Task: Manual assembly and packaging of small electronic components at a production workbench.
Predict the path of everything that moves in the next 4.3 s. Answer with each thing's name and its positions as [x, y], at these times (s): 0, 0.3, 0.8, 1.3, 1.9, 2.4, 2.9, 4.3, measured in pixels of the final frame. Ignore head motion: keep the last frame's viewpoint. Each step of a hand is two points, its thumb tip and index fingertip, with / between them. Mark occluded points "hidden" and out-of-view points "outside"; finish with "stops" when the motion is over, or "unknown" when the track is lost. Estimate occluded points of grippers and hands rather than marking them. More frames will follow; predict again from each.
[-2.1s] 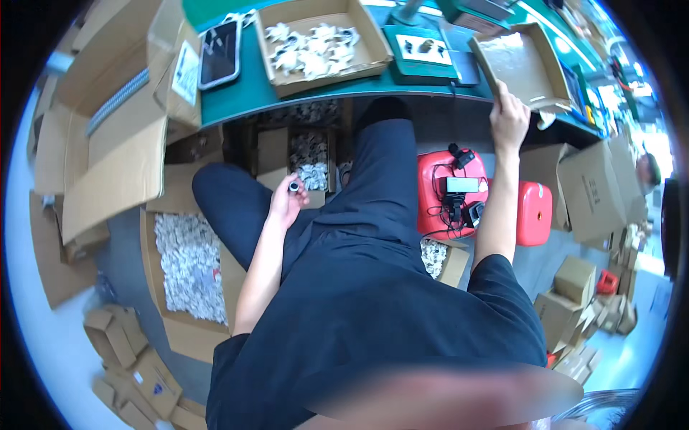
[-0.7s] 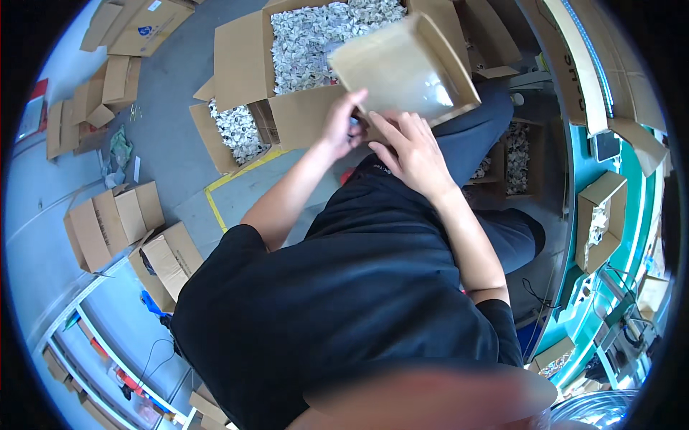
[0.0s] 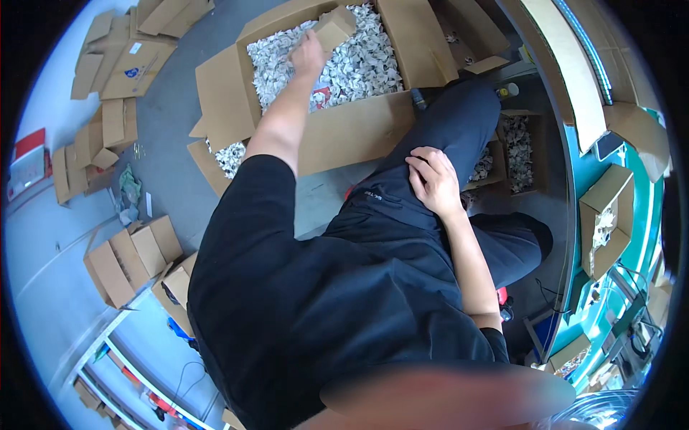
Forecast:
shallow cardboard tray: [332, 30] [340, 31] [355, 53] [341, 41] [325, 44] [290, 56] stops
left hand: [330, 53]/[311, 38] [343, 54]/[332, 37] [341, 80]/[329, 59] [348, 66]/[333, 49] [330, 71]/[313, 54] [309, 88]/[308, 97] [344, 114]/[341, 108] [468, 140]/[475, 171]
right hand: [415, 169]/[413, 161] [422, 168]/[421, 160] [417, 169]/[415, 159] [415, 165]/[415, 156] [419, 167]/[417, 158] [436, 172]/[432, 164] [425, 163]/[421, 154] [471, 187]/[479, 172]

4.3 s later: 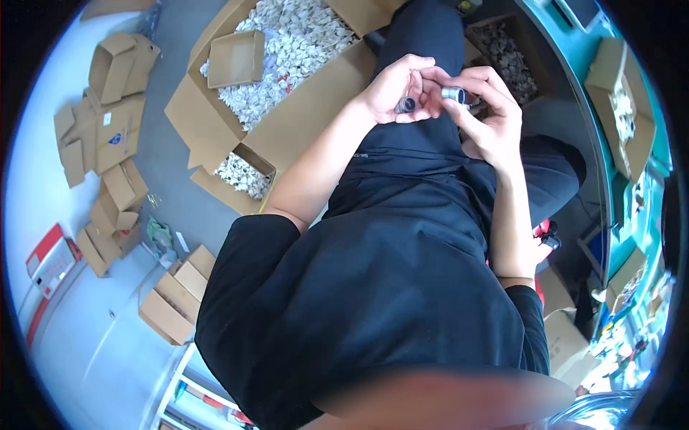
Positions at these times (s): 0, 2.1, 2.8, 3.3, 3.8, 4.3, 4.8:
small dark bottle with silver label: [454, 96] [513, 137] [512, 145] [540, 89] [590, 54] [596, 61] [596, 61]
small black bottle cap: [407, 105] [496, 127] [493, 134] [522, 83] hidden hidden hidden
left hand: [426, 59]/[452, 89] [492, 119]/[502, 121] [495, 130]/[496, 126] [522, 85]/[525, 73] [578, 67]/[588, 48] [380, 32]/[380, 30] [255, 73]/[261, 80]
right hand: [448, 107]/[450, 86] [505, 140]/[507, 127] [506, 147]/[513, 134] [549, 120]/[563, 99] [543, 169]/[545, 164] [561, 173]/[568, 172] [535, 131]/[557, 118]

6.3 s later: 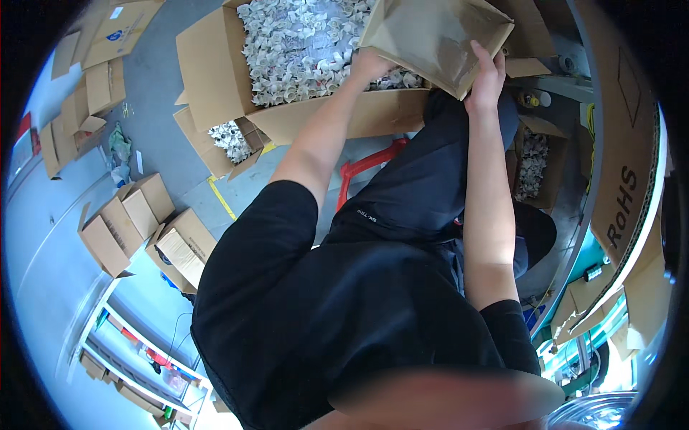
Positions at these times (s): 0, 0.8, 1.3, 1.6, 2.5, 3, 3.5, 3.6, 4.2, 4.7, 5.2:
shallow cardboard tray: [436, 38] [453, 36] [448, 34] [418, 50] [454, 40] [430, 33] [432, 41] [410, 28] [434, 41] [426, 36] [393, 46]
handful of white plastic parts: hidden hidden [354, 67] [336, 28] hidden hidden hidden hidden hidden hidden hidden
handful of white plastic parts: hidden hidden hidden hidden hidden hidden hidden hidden [397, 81] [368, 69] [358, 30]
left hand: [405, 66]/[390, 48] [409, 72]/[386, 56] [346, 45]/[346, 46] [334, 19]/[341, 19] [390, 59]/[363, 42] [397, 60]/[366, 56] [408, 63]/[398, 59] [404, 63]/[391, 54] [420, 71]/[413, 62] [363, 48]/[377, 54] [348, 7]/[355, 11]
right hand: [478, 46]/[486, 40] [488, 46]/[500, 42] [475, 38]/[496, 39] [447, 46]/[464, 39] [485, 46]/[496, 42] [469, 35]/[477, 32] [470, 37]/[477, 34] [461, 31]/[469, 28] [467, 37]/[476, 35] [463, 34]/[474, 33] [418, 39]/[447, 35]

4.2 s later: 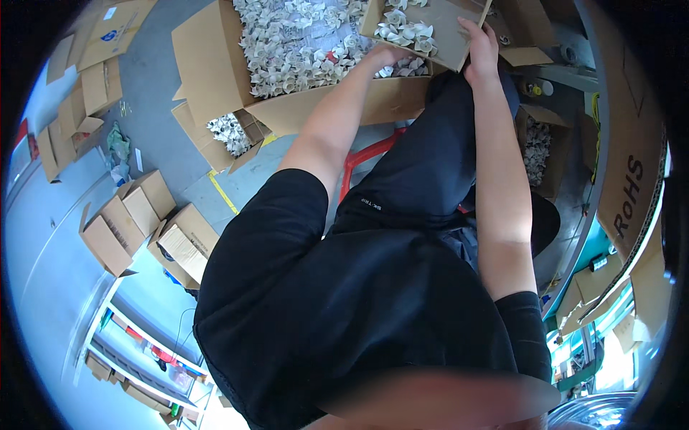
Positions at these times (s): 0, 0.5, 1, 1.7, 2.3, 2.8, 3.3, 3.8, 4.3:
shallow cardboard tray: [426, 25] [419, 20] [385, 33] [426, 15] [431, 18] [421, 20] [417, 20] [411, 22] [420, 25]
handful of white plastic parts: [390, 67] [359, 56] [346, 17] hidden hidden hidden hidden hidden hidden
left hand: [413, 56]/[406, 47] [353, 35]/[367, 40] outside [326, 43]/[313, 41] [374, 67]/[351, 52] [379, 64]/[356, 54] [404, 65]/[387, 57] [412, 56]/[392, 47] [418, 59]/[397, 45]
right hand: [460, 19]/[469, 16] [456, 16]/[468, 14] [409, 22]/[439, 18] [452, 12]/[462, 6] [462, 15]/[473, 15] [455, 11]/[477, 18] [458, 11]/[482, 17] [454, 8]/[476, 10] [459, 13]/[483, 19]

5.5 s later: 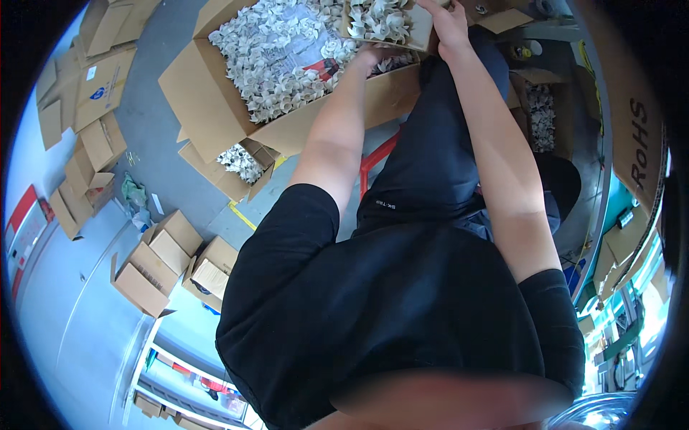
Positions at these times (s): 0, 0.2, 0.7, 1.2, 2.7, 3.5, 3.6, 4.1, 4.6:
shallow cardboard tray: [388, 19] [382, 19] [379, 16] [375, 22] [374, 28] [369, 30] [369, 32] [372, 38] [367, 41]
handful of white plastic parts: hidden [375, 59] [328, 64] [362, 14] hidden hidden hidden hidden hidden
handful of white plastic parts: hidden hidden hidden hidden hidden hidden [268, 91] [256, 79] [348, 29]
left hand: [398, 50]/[384, 41] [387, 52]/[378, 41] [316, 50]/[326, 48] [363, 20]/outside [279, 103]/[262, 88] [287, 103]/[266, 81] [281, 102]/[264, 82] [269, 85]/[249, 73] [364, 27]/outside
right hand: outside outside outside [399, 20]/[396, 15] [413, 24]/[410, 16] [412, 21]/[408, 14] [409, 22]/[406, 13] [409, 27]/[407, 16] [404, 31]/[395, 26]

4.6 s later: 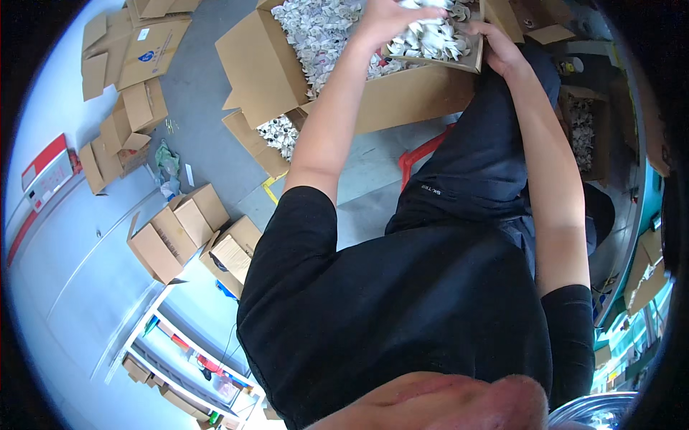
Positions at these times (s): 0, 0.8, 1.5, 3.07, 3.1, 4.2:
shallow cardboard tray: [434, 32] [439, 24] [435, 30] [443, 20] [443, 19] [399, 11]
handful of white plastic parts: hidden hidden hidden [412, 58] [410, 56] outside
left hand: [438, 11]/outside [336, 75]/[308, 64] [382, 58]/[352, 40] [423, 70]/[403, 57] [420, 69]/[400, 57] outside
right hand: [468, 28]/[460, 23] [480, 22]/[474, 18] [473, 25]/[466, 21] [472, 24]/[474, 13] [472, 23]/[474, 12] [428, 11]/[428, 10]

